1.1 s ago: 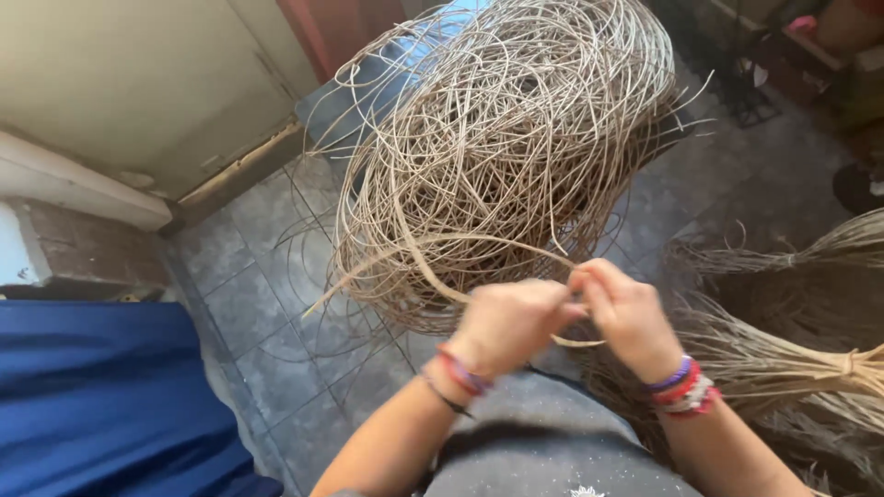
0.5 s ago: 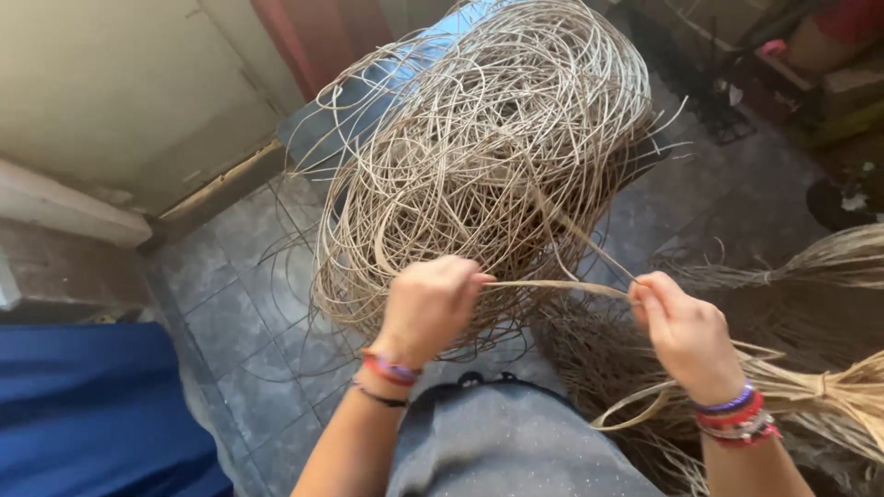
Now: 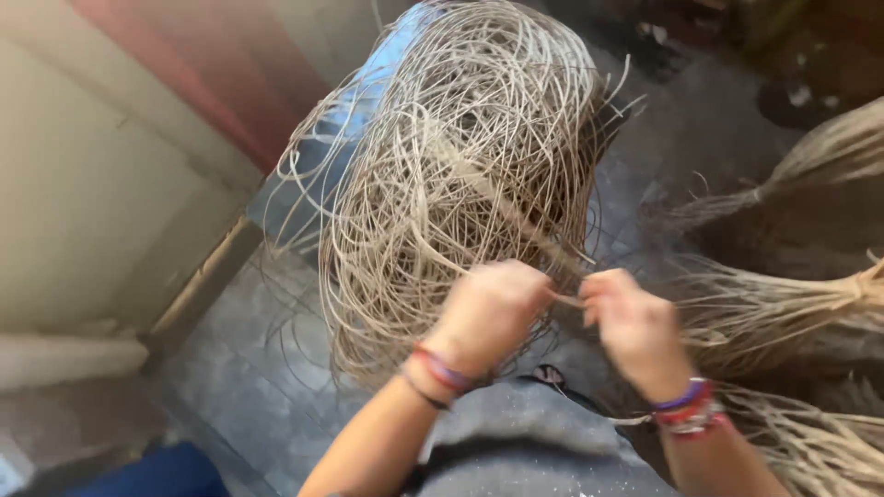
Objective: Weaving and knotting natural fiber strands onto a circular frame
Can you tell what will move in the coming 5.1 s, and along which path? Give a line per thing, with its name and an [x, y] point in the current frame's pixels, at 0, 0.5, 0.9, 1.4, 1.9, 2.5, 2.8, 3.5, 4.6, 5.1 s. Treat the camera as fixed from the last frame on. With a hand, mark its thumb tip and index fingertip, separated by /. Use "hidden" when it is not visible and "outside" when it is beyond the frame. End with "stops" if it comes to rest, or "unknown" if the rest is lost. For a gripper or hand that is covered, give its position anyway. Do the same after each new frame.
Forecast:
single tan fiber strand: [569, 300] [571, 301] [562, 286] [591, 270] [590, 296] [614, 345] [653, 376] outside outside outside
left hand: [541, 293]/[532, 297] [545, 287]/[535, 291] [528, 260]/[518, 264] [495, 216]/[492, 218] [548, 259]/[533, 257] [573, 250]/[589, 264] [659, 378]/[670, 389] [816, 490]/[831, 493] outside outside
right hand: [608, 294]/[592, 293] [599, 305]/[586, 304] [594, 291]/[580, 286] [647, 290]/[630, 286] [626, 311]/[610, 319] [643, 379]/[621, 385] [650, 419]/[627, 412] outside outside outside

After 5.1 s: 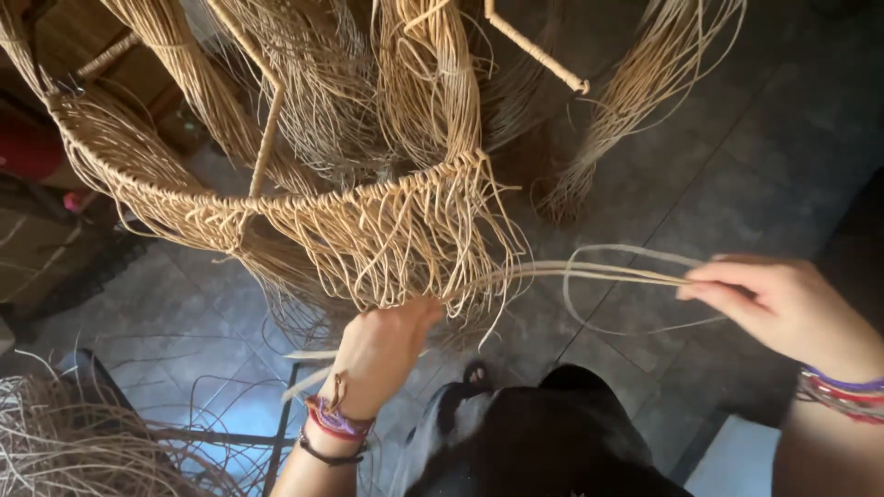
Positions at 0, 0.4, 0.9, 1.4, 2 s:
single tan fiber strand: [573, 271] [570, 243] [588, 233] [587, 242] [575, 231]
left hand: [451, 319]/[434, 314] [505, 302]/[513, 299] [565, 283]/[574, 279] [593, 263]/[563, 242] [562, 255]/[562, 268]
right hand: [694, 298]/[676, 294] [629, 229]/[630, 237] [607, 218]/[613, 222] [597, 228]/[600, 239] [609, 219]/[579, 214]

